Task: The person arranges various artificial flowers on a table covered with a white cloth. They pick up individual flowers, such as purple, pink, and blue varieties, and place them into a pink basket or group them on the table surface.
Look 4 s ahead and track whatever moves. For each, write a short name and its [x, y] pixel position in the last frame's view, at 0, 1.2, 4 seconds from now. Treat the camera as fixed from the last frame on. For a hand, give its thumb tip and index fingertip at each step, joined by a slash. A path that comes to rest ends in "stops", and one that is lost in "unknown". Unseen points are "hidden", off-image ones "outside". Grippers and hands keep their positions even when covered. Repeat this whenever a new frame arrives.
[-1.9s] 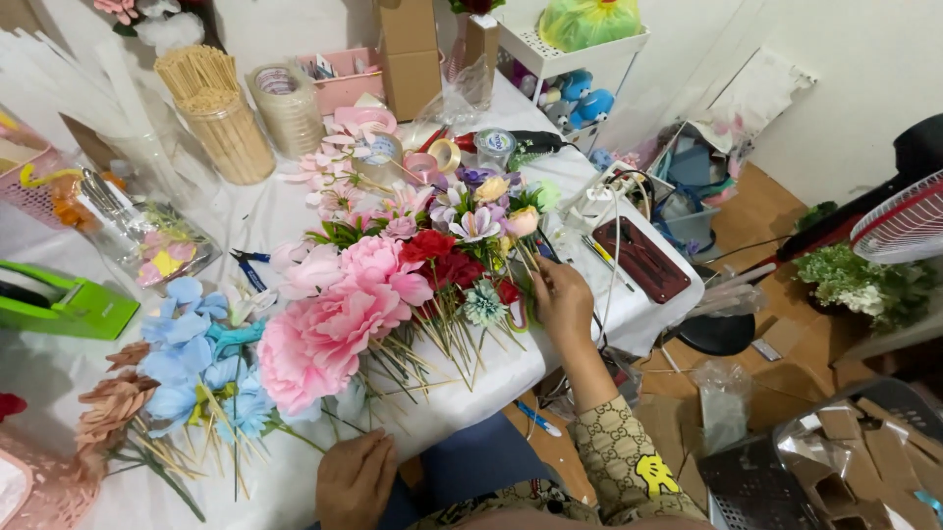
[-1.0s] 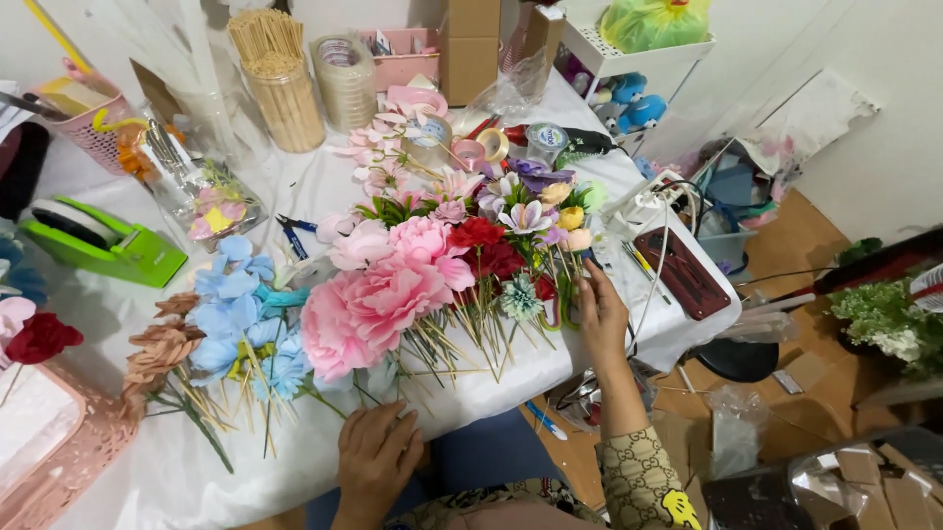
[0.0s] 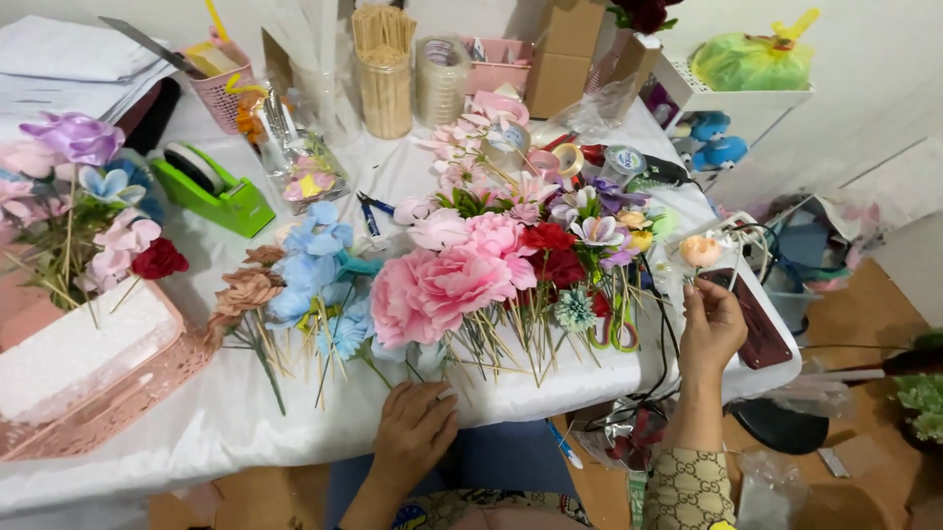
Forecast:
small peach rose: [700, 250] [667, 225] hidden
left hand: [455, 412]/[453, 402] [448, 405]/[446, 390] [37, 278]/[35, 267]
right hand: [692, 287]/[697, 284] [668, 261]/[672, 253] [532, 345]/[529, 342]

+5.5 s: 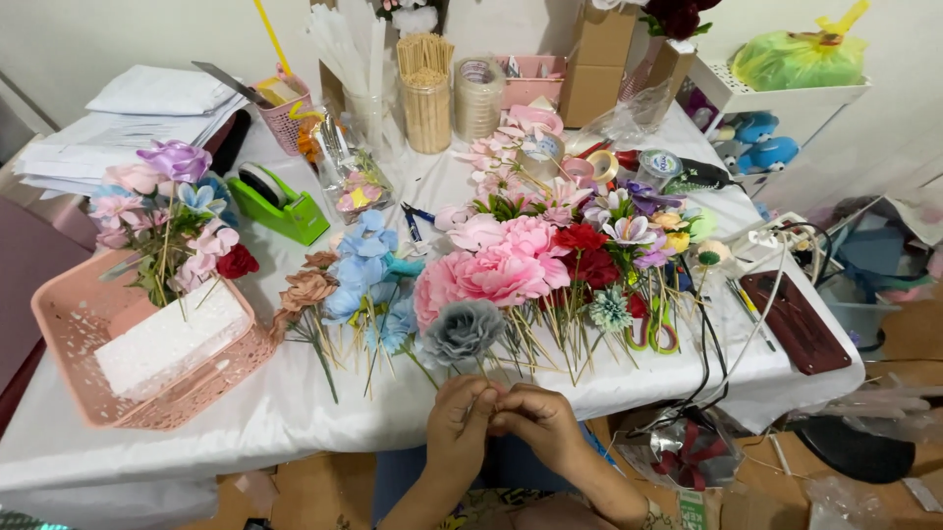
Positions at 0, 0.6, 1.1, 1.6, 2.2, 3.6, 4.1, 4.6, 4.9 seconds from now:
gray-blue rose: [463, 334] [514, 345] [481, 349] [617, 316] [697, 277] [735, 211] [728, 225] [731, 234] [736, 236]
left hand: [490, 389]/[505, 406] [510, 394]/[519, 405] [508, 390]/[523, 395] [507, 393]/[511, 373] [403, 368]/[408, 370] [409, 370]/[412, 369] [415, 375]/[415, 369] [413, 380]/[415, 373] [416, 383]/[417, 376]
right hand: [497, 415]/[491, 415] [507, 421]/[511, 416] [511, 411]/[508, 405] [595, 372]/[593, 365] [676, 342]/[679, 337] [712, 304]/[717, 298] [689, 309]/[700, 295] stops

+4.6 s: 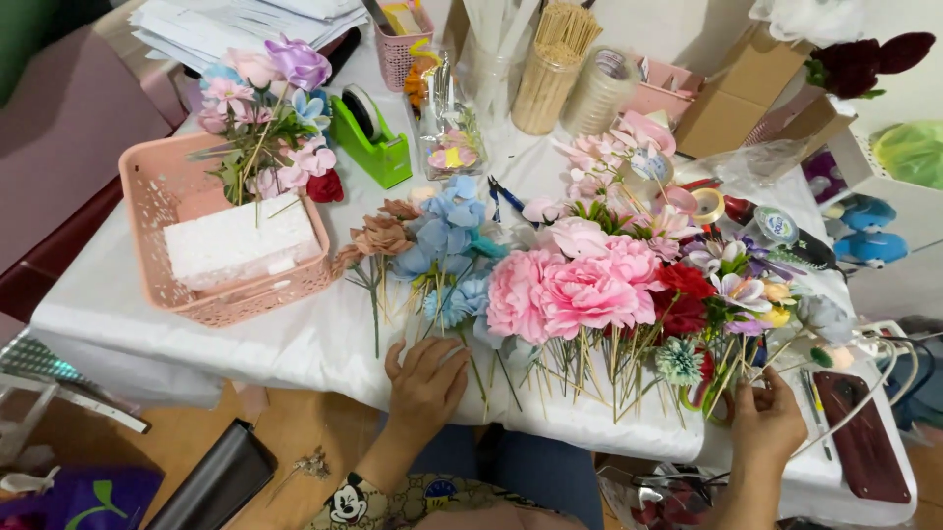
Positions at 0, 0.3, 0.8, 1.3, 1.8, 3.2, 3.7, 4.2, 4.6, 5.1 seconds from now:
gray-blue rose: [825, 319] [830, 323] [813, 279] [395, 249] [355, 216] [358, 227] [358, 227] [358, 227] [358, 227] hidden
lilac satin rose: [298, 63] [298, 63] [298, 63] [298, 63] [298, 63] [316, 26] [442, 222] [554, 333] [524, 408] [529, 421]
left hand: [463, 360]/[468, 354] [467, 365]/[470, 358] [485, 383]/[489, 367] [381, 338]/[392, 321] [378, 303]/[361, 311] [264, 131]/[264, 138] [464, 311]/[464, 307] [559, 435]/[554, 393] [556, 456]/[517, 347] [526, 457]/[548, 446]
right hand: [747, 380]/[771, 371] [752, 381]/[776, 371] [675, 387]/[713, 359] [471, 411]/[473, 362] [506, 431]/[495, 408] [533, 407]/[521, 400] [569, 399]/[558, 387] [556, 442]/[549, 427] [561, 474]/[551, 459] [630, 489]/[631, 462]

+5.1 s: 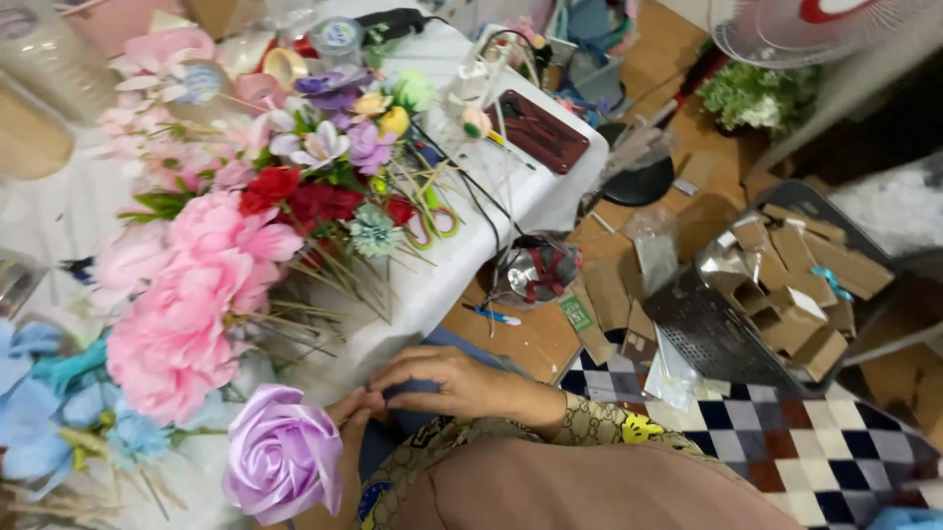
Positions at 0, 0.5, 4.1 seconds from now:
lilac satin rose: [283, 453] [532, 328] [508, 123]
left hand: [366, 429]/[375, 400] [499, 357]/[499, 352] unknown
right hand: [393, 404]/[374, 386] [521, 344]/[513, 331] [504, 143]/[504, 118]

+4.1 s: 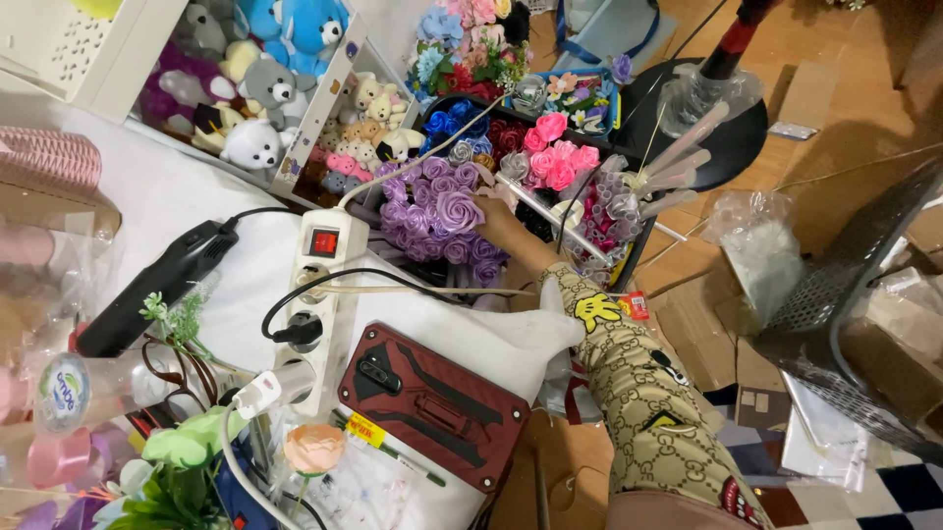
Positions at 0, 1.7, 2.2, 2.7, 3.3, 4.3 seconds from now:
right hand: [467, 224]/[455, 192] [636, 445]/[616, 446] outside outside outside outside

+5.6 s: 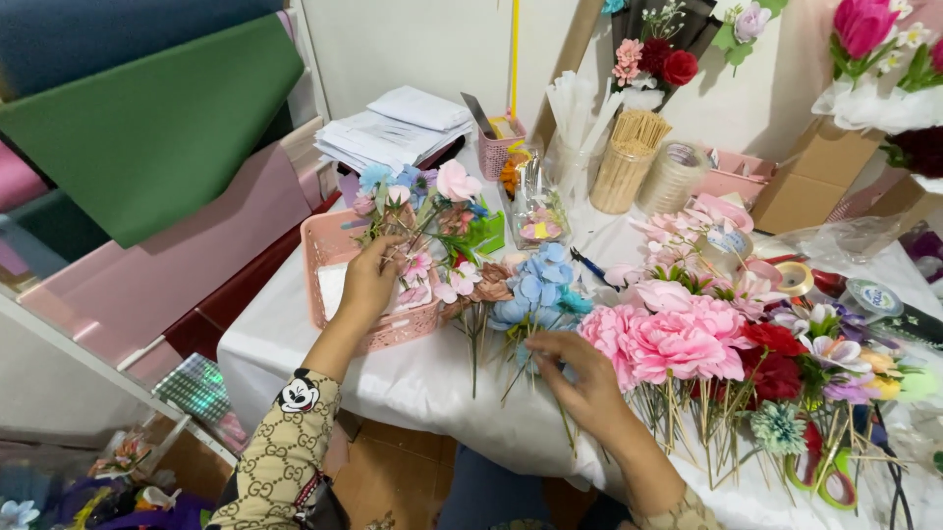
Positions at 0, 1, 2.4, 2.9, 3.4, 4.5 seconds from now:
blue and white flower with green leaves: hidden hidden [711, 465] [896, 419] outside outside
left hand: [399, 266]/[406, 241] [397, 264]/[393, 241] [691, 490]/[699, 476] [583, 446]/[590, 437] [580, 431]/[587, 420] [739, 418]/[732, 374]
right hand: [537, 362]/[526, 345] [521, 267]/[521, 246] [715, 500]/[707, 485] [833, 489]/[833, 475] [879, 472]/[892, 462] [856, 481]/[869, 466]

